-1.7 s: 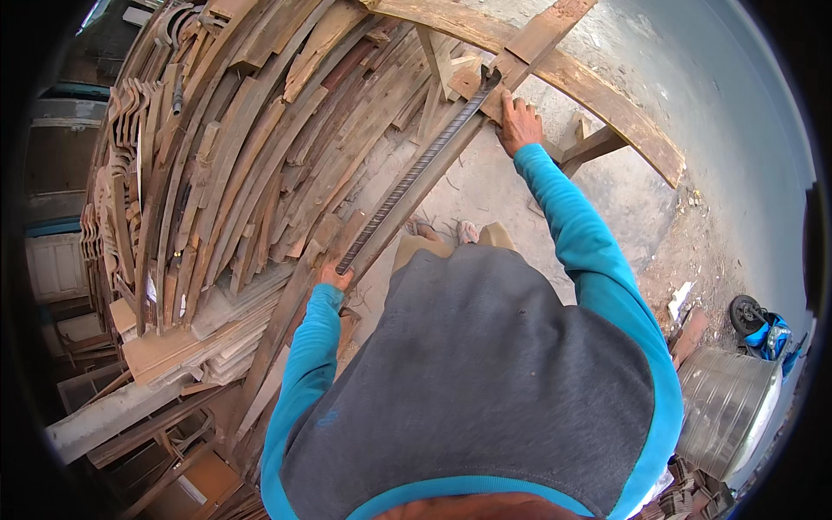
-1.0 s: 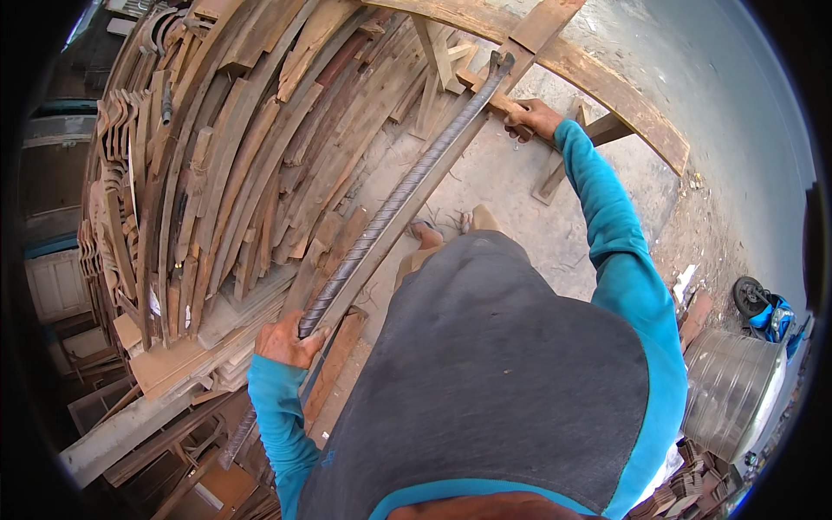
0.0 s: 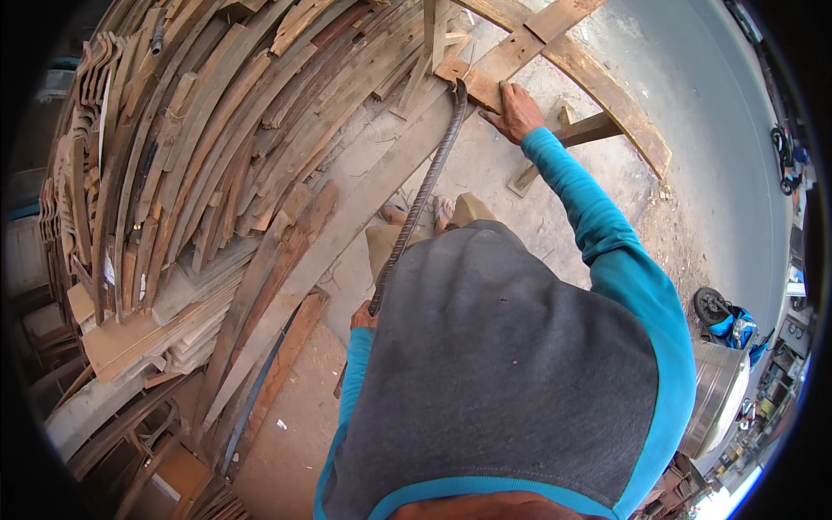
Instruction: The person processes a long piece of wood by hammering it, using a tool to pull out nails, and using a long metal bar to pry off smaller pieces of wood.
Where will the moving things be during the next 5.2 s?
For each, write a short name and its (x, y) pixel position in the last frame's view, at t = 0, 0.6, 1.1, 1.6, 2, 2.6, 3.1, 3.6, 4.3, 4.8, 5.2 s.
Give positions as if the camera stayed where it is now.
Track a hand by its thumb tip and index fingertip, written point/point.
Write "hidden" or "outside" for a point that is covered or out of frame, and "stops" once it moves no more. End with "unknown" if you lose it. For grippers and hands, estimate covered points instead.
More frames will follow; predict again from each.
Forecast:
ribbed steel pry bar: (413, 214) (412, 202) (408, 195) (399, 201) (407, 198) (398, 198) (425, 278) (447, 296) (456, 292) (478, 245) (474, 244)
small wooden block: (471, 83) (462, 88) (462, 88) (462, 88) (462, 88) (492, 112) (401, 284) (426, 327) (469, 322) (499, 232) (486, 226)
left hand: (376, 308)/(370, 299) (363, 295)/(355, 282) (357, 293)/(347, 282) (359, 300)/(351, 293) (373, 304)/(363, 298) (376, 310)/(365, 306) (430, 302)/(419, 294) (445, 316)/(437, 307) (453, 298)/(448, 284) (458, 255)/(456, 236) (354, 235)/(330, 220)
right hand: (487, 112)/(504, 86) (475, 61)/(493, 65) (477, 54)/(486, 55) (412, 56)/(428, 60) (442, 170)/(457, 164) (476, 128)/(491, 115) (432, 275)/(411, 226) (449, 298)/(441, 263) (490, 289)/(488, 275) (498, 241)/(505, 230) (484, 237)/(495, 232)

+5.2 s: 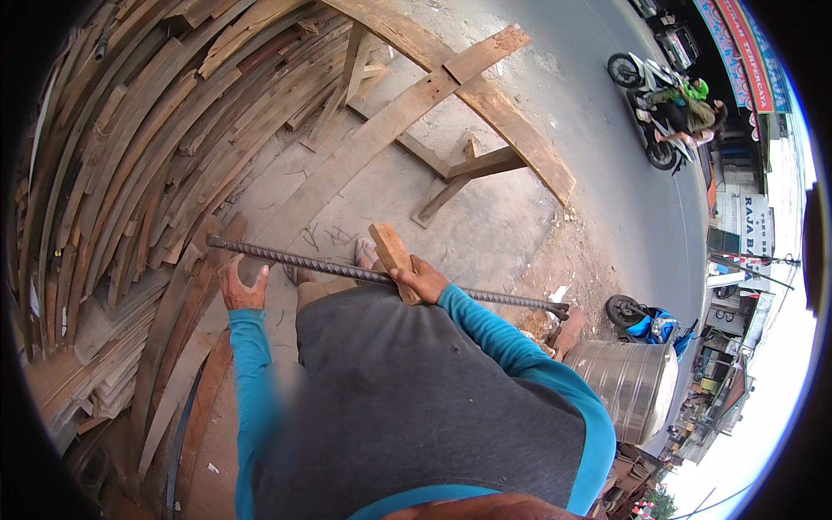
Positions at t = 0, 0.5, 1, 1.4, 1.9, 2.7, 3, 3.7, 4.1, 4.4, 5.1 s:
ribbed steel pry bar: (383, 278) (357, 283) (353, 274) (356, 266) (342, 275) (336, 272) (343, 267) (361, 259) (321, 282) (294, 303) (344, 339)
small wooden block: (395, 263) (372, 270) (360, 261) (367, 257) (346, 263) (344, 261) (357, 258) (369, 246) (352, 273) (337, 297) (248, 404)
long wooden beam: (270, 234) (270, 234) (228, 297) (228, 300) (231, 283) (254, 266) (254, 264) (240, 286) (217, 304) stops
left hand: (267, 272)/(244, 256) (252, 308)/(230, 279) (245, 302)/(233, 270) (242, 299)/(232, 263) (239, 296)/(229, 261) (205, 336)/(219, 320) (209, 333)/(222, 315) (225, 320)/(239, 308) (345, 294)/(332, 289) (329, 311)/(324, 281) (274, 412)/(259, 411)
right hand: (393, 272)/(403, 266) (371, 280)/(381, 280) (364, 272)/(370, 269) (367, 267)/(374, 261) (349, 273)/(353, 273) (340, 273)/(359, 267) (355, 271)/(370, 261) (381, 264)/(382, 250) (370, 295)/(368, 269) (352, 323)/(349, 287) (343, 358)/(347, 325)

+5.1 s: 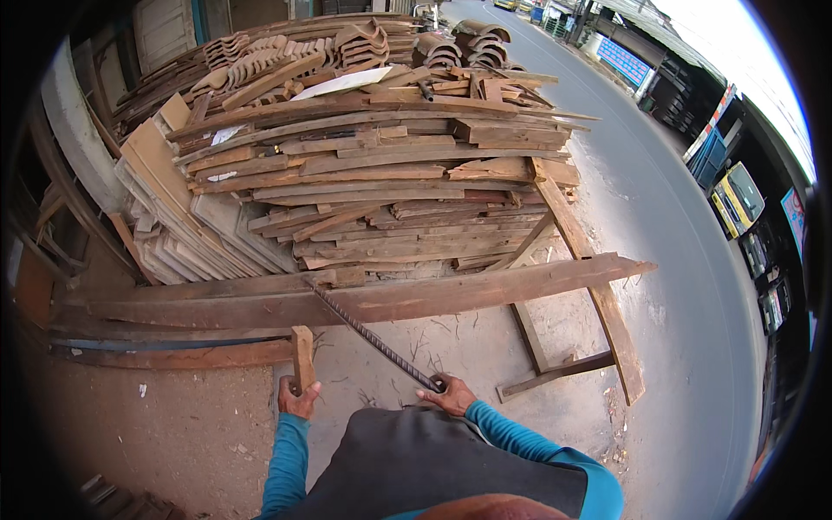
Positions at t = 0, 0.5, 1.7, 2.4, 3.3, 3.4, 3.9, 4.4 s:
ribbed steel pry bar: (429, 383) (502, 282) (411, 235) (250, 228) (364, 302) (369, 312) (390, 313) (400, 327)
small wooden block: (303, 360) (286, 374) (302, 317) (297, 303) (280, 305) stops
left hand: (316, 385)/(299, 377) (272, 385)/(304, 371) (322, 327)/(303, 330) (317, 324)/(293, 318) (314, 329)/(290, 298) (336, 336)/(326, 296) (369, 322)/(364, 306) (392, 332)/(391, 322)
right hand: (421, 391)/(434, 381) (508, 306)/(477, 288) (525, 140)/(471, 153) (242, 172)/(246, 200) (398, 289)/(390, 281) (396, 302)/(390, 291) (451, 324)/(450, 292) (513, 329)/(516, 324)

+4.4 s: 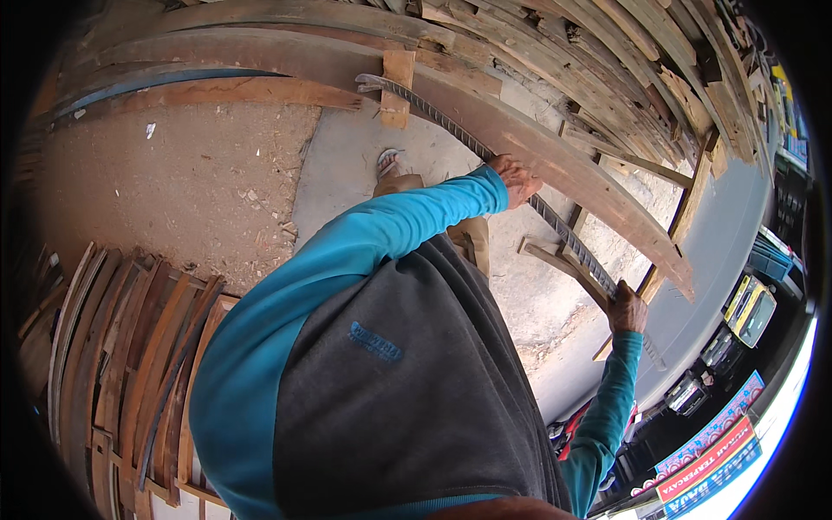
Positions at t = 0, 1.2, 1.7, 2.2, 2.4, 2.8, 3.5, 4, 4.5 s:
ribbed steel pry bar: (530, 196) (534, 221) (538, 190) (512, 189) (499, 184) (500, 184) (480, 183) (501, 278) (472, 296)
small wooden block: (397, 88) (397, 88) (397, 88) (397, 88) (397, 88) (384, 89) (369, 92) (374, 73) (409, 109)
left hand: (520, 196)/(526, 186) (507, 209)/(510, 194) (519, 193)/(519, 181) (498, 187)/(499, 163) (402, 143)/(357, 128) (395, 118)/(357, 103) (367, 122)/(336, 94) (342, 95)/(341, 57) (375, 134)/(383, 93)
right hand: (617, 292)/(622, 293) (608, 319)/(623, 317) (609, 285)/(621, 279) (589, 269)/(596, 263) (590, 264)/(595, 258) (586, 259)/(592, 259) (560, 244)/(564, 238) (538, 333)/(539, 331) (480, 370)/(482, 371)

